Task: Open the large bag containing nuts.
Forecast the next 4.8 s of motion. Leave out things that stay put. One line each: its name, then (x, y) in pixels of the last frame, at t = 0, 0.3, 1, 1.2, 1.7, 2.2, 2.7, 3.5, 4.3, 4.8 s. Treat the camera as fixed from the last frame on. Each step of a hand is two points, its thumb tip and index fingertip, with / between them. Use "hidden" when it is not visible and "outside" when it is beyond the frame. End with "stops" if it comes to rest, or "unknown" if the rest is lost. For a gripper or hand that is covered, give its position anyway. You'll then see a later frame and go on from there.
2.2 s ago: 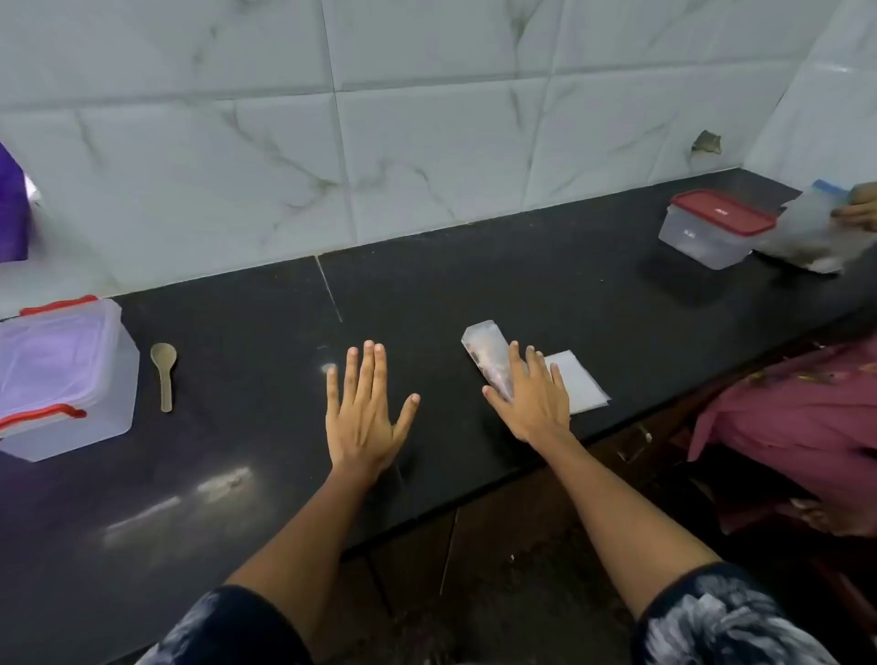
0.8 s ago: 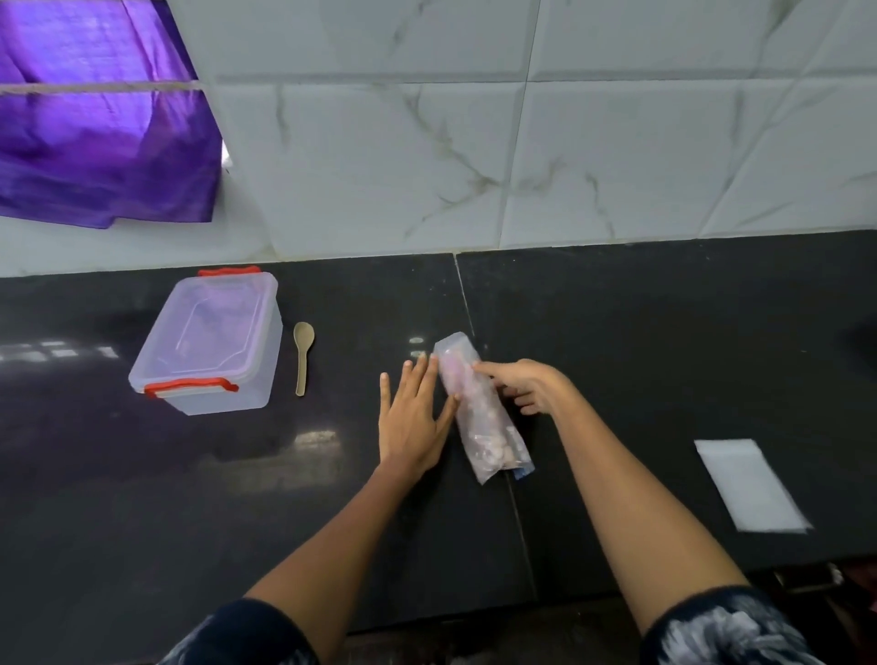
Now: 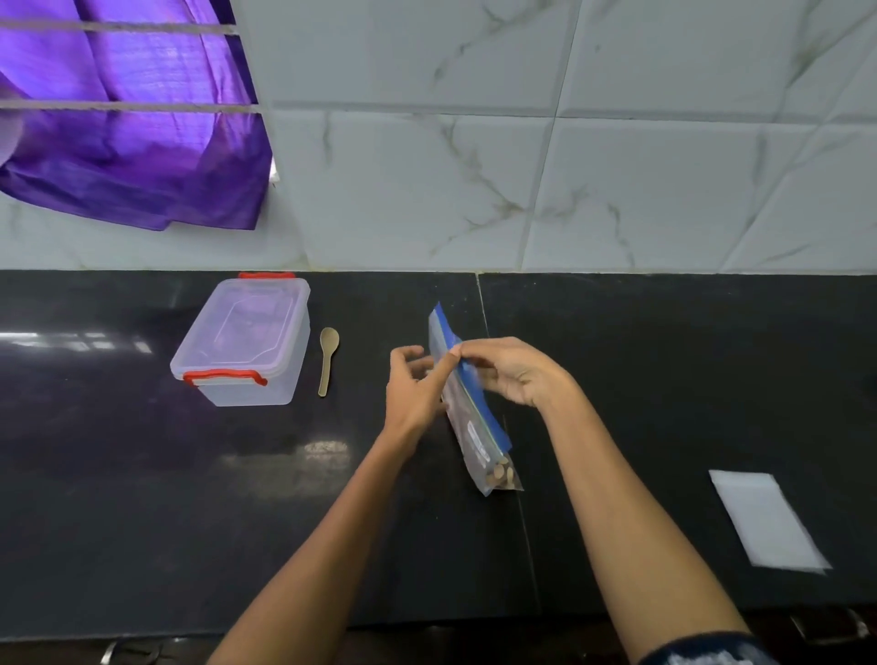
clear zip bag of nuts with blue seal: (473, 411) (478, 404) (479, 398) (477, 392) (475, 385) (463, 380) (462, 382) (469, 387) (458, 394) (473, 391)
left hand: (454, 351)/(426, 350) (447, 309)/(447, 325) (460, 308)/(461, 319) (469, 296)/(457, 312) (453, 302)/(456, 304) (421, 313)/(426, 329) (454, 358)/(442, 368) (411, 373)/(435, 362) (431, 349)/(456, 337) (474, 296)/(466, 283)
right hand: (453, 353)/(449, 355) (440, 339)/(452, 344) (464, 301)/(463, 308) (474, 294)/(475, 308) (466, 322)/(464, 321) (475, 312)/(484, 318) (460, 347)/(468, 357) (497, 369)/(512, 366) (504, 342)/(505, 325) (481, 294)/(481, 307)

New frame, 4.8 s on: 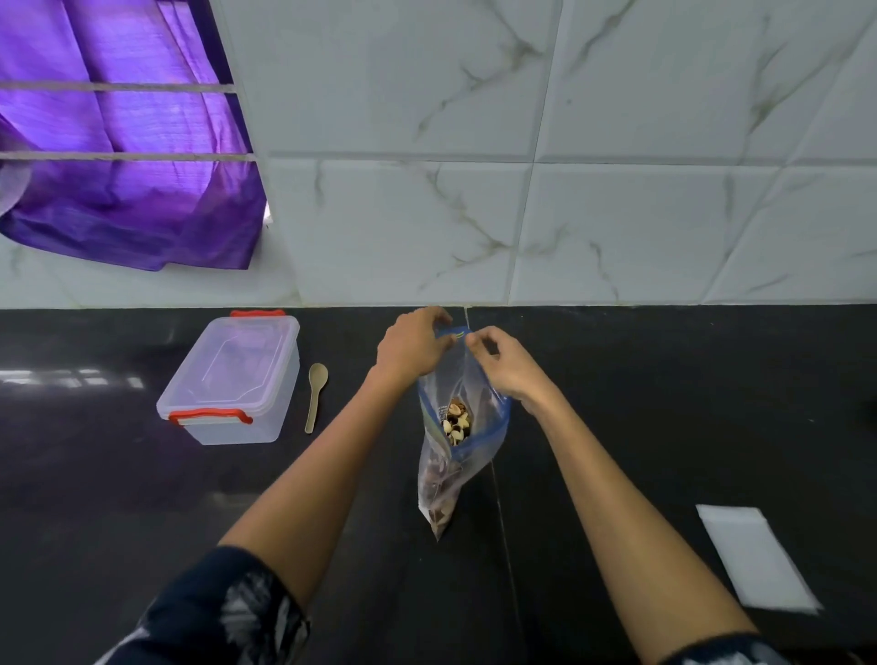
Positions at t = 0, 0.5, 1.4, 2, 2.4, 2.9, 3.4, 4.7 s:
clear zip bag of nuts with blue seal: (456, 428) (473, 416) (462, 418) (460, 417) (457, 396) (445, 397) (446, 412) (435, 421)
left hand: (456, 334)/(449, 321) (464, 318)/(468, 339) (438, 355)/(448, 364) (428, 347)/(442, 356) (411, 346)/(424, 351) (415, 380)/(411, 393) (416, 378)/(424, 369) (447, 446)/(439, 416)
right hand: (462, 332)/(464, 344) (479, 320)/(473, 344) (491, 353)/(486, 350) (482, 352)/(476, 361) (480, 352)/(480, 340) (489, 353)/(496, 387) (479, 371)/(470, 368) (452, 436)/(439, 444)

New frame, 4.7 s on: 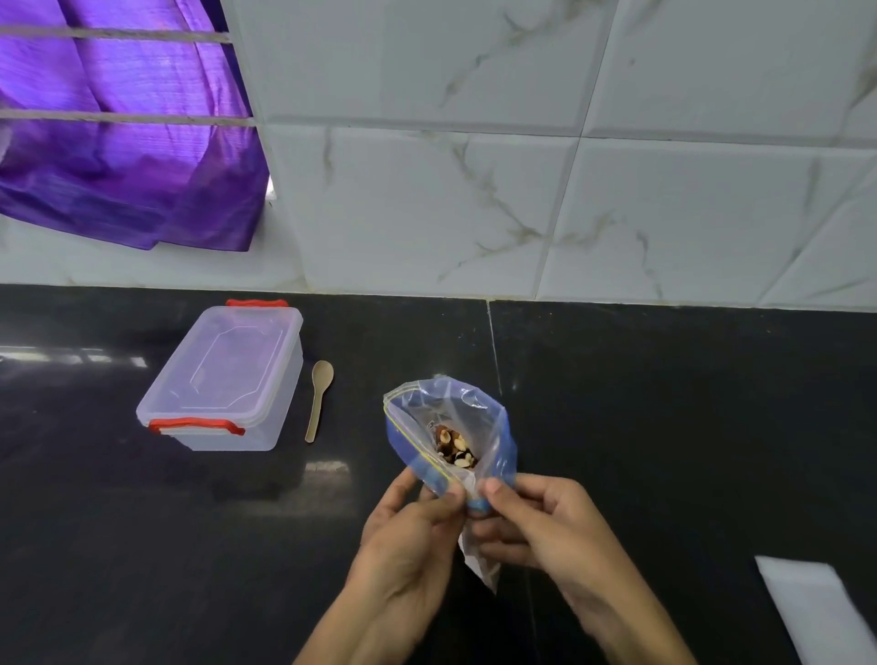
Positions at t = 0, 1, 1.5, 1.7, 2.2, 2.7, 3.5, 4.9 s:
clear zip bag of nuts with blue seal: (455, 459) (462, 488) (457, 488) (463, 484) (467, 477) (468, 481) (463, 472) (452, 463)
left hand: (469, 492)/(460, 450) (437, 515)/(453, 515) (421, 392)/(414, 400) (422, 384)/(426, 418) (437, 373)/(440, 402) (425, 414)/(424, 438) (426, 420)/(443, 439) (452, 468)/(451, 475)
right hand: (475, 482)/(459, 491) (521, 519)/(496, 510) (426, 412)/(449, 402) (460, 390)/(461, 414) (467, 389)/(469, 413) (487, 414)/(466, 417) (499, 439)/(480, 439) (475, 484)/(463, 509)

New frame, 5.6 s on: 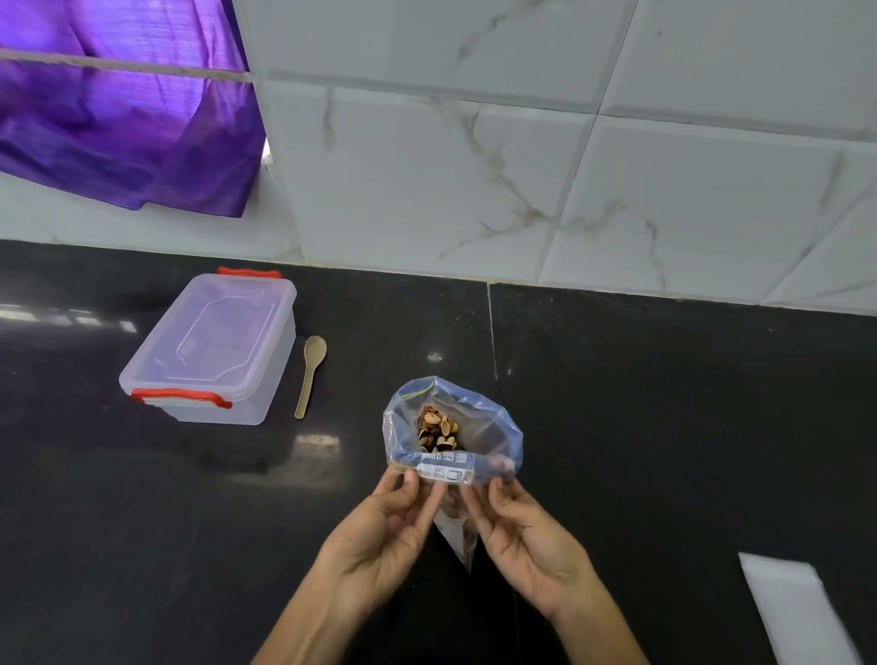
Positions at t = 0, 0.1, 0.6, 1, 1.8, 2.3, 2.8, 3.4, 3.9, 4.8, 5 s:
clear zip bag of nuts with blue seal: (451, 452) (454, 451) (452, 464) (437, 469) (457, 458) (456, 448) (449, 444) (451, 445) (452, 441) (442, 460) (439, 462)
left hand: (425, 478)/(434, 450) (421, 472)/(443, 451) (445, 424)/(431, 459) (425, 383)/(419, 399) (417, 393)/(424, 413) (429, 394)/(449, 406) (404, 433)/(413, 433) (435, 451)/(433, 472) (425, 453)/(444, 453) (438, 397)/(399, 370) (419, 382)/(416, 385)
right hand: (473, 495)/(465, 457) (495, 468)/(472, 457) (486, 469)/(473, 489) (443, 392)/(444, 397) (478, 376)/(467, 407) (490, 413)/(470, 408) (493, 437)/(478, 435) (471, 434)/(472, 481) (486, 449)/(464, 451) (453, 395)/(478, 377) (461, 394)/(461, 391)

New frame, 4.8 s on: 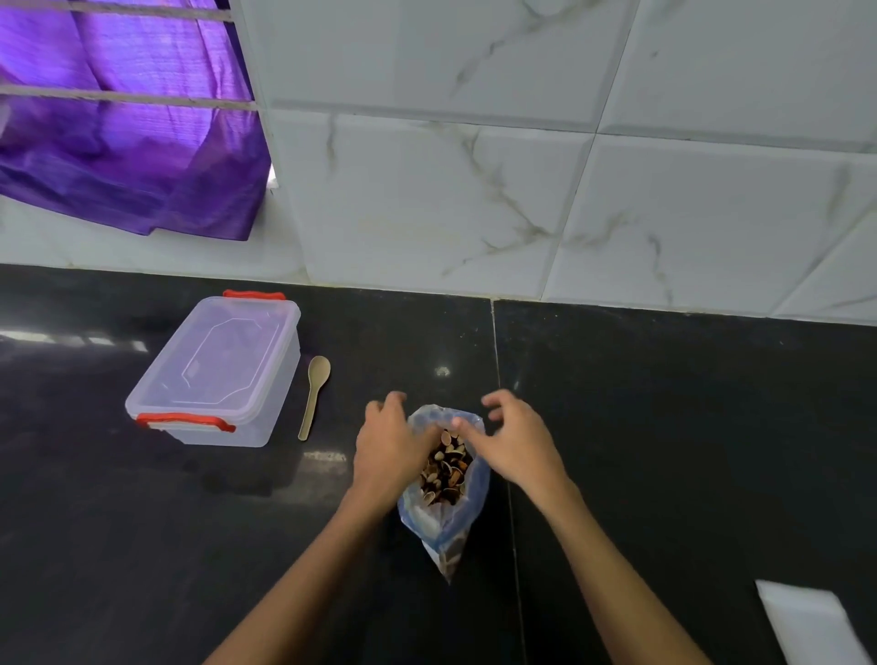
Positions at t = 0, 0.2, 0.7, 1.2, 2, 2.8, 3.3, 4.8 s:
clear zip bag of nuts with blue seal: (445, 483) (443, 484) (462, 481) (465, 487) (465, 485) (457, 486) (458, 488) (452, 481)
left hand: (440, 418)/(402, 390) (422, 402)/(419, 405) (445, 423)/(456, 444) (422, 442)/(410, 468) (428, 423)/(456, 449) (420, 482)/(419, 500) (424, 472)/(434, 511) (457, 550)/(462, 542)
right hand: (455, 416)/(481, 397) (464, 414)/(464, 411) (471, 431)/(463, 439) (493, 443)/(505, 453) (492, 447)/(469, 456) (490, 481)/(483, 494) (495, 489)/(478, 510) (464, 551)/(445, 513)

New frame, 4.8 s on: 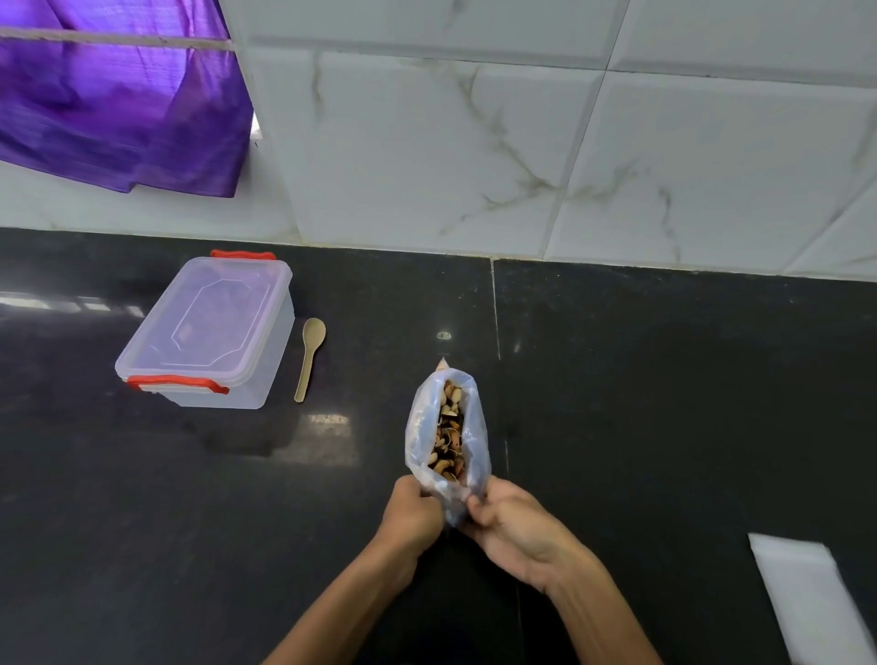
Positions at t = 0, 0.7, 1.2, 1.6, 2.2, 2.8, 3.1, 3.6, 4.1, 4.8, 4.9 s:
clear zip bag of nuts with blue seal: (448, 441) (441, 434) (441, 433) (447, 434) (447, 442) (440, 461) (443, 460) (446, 458) (446, 455) (550, 468) (580, 473)
left hand: (453, 507)/(458, 499) (446, 492)/(450, 488) (459, 481)/(453, 479) (470, 492)/(468, 483) (425, 447)/(428, 456) (438, 431)/(414, 460) (401, 421)/(406, 442) (405, 397)/(412, 388) (411, 463)/(417, 451) (542, 496)/(525, 419) (571, 502)/(554, 425)
right hand: (460, 508)/(441, 472) (461, 479)/(447, 479) (457, 450)/(452, 493) (467, 476)/(453, 478) (465, 439)/(474, 451) (458, 416)/(458, 443) (474, 419)/(474, 449) (462, 397)/(461, 400) (483, 443)/(479, 451) (593, 472)/(594, 472) (624, 482)/(622, 476)

